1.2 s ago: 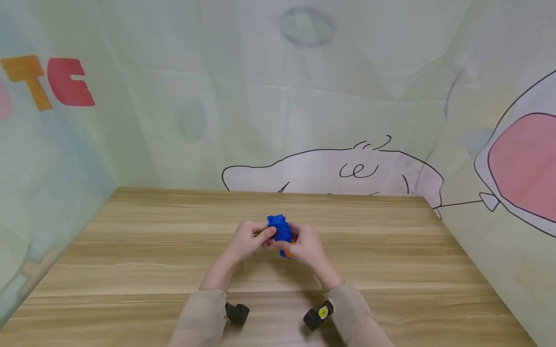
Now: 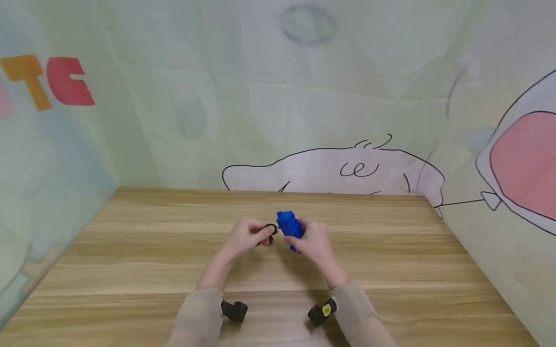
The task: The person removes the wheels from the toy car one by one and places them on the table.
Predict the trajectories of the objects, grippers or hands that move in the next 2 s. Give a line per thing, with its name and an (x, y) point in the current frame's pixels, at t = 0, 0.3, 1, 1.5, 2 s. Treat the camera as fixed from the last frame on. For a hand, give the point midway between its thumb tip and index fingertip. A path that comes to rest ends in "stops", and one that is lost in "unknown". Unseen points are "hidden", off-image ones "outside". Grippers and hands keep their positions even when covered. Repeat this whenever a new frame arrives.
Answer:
black toy wheel: (271, 229) (269, 230) (263, 225) (252, 225) (238, 230)
left hand: (265, 232) (262, 230) (257, 224) (246, 221) (232, 230)

